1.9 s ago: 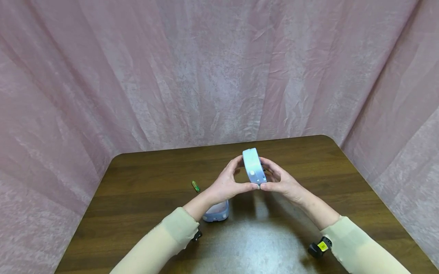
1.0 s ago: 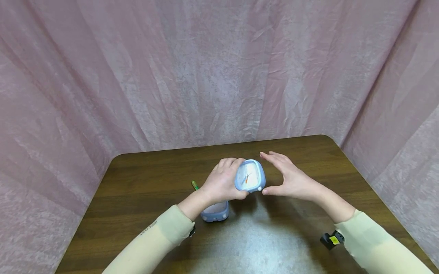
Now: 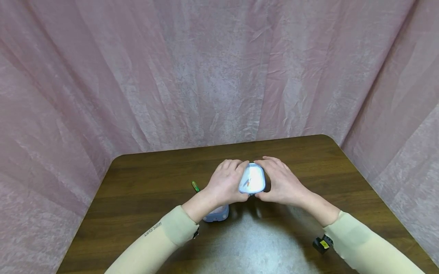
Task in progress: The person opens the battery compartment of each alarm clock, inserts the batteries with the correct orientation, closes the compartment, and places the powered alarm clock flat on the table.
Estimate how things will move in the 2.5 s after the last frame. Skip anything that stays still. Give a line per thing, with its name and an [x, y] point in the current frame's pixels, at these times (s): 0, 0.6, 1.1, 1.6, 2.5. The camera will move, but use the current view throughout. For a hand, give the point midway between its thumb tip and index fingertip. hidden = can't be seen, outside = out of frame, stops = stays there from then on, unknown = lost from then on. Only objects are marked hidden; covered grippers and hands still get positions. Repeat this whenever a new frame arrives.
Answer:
left hand: [245, 177] [238, 168] stops
right hand: [253, 178] [257, 173] [255, 173] [260, 167] unknown

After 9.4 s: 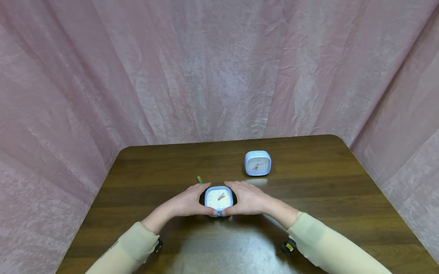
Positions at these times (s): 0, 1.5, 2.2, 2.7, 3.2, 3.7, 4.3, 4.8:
light blue alarm clock: [219, 200] [223, 197] [229, 193] [228, 186] [227, 186] [227, 186] [226, 188] [230, 192]
left hand: [212, 196] [218, 196] [215, 192] [221, 189] [225, 188] [224, 187] [223, 189] [224, 191]
right hand: [221, 196] [226, 196] [230, 193] [232, 187] [232, 187] [231, 188] [237, 183] [231, 187]

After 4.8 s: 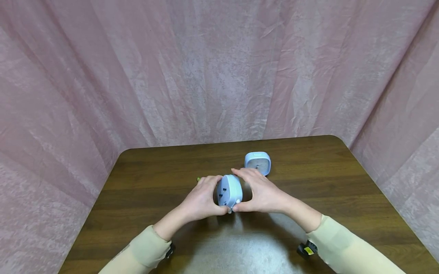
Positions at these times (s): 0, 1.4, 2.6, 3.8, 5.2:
light blue alarm clock: [230, 193] [234, 190] [236, 200] stops
right hand: [231, 187] [238, 186] [240, 198] stops

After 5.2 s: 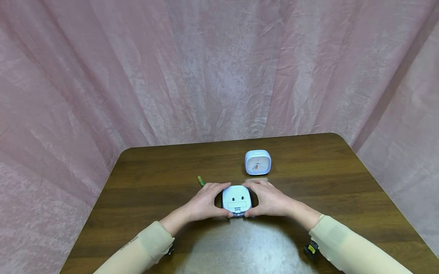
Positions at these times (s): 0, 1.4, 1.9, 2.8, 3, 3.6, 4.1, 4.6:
right hand: [241, 198] [236, 205] stops

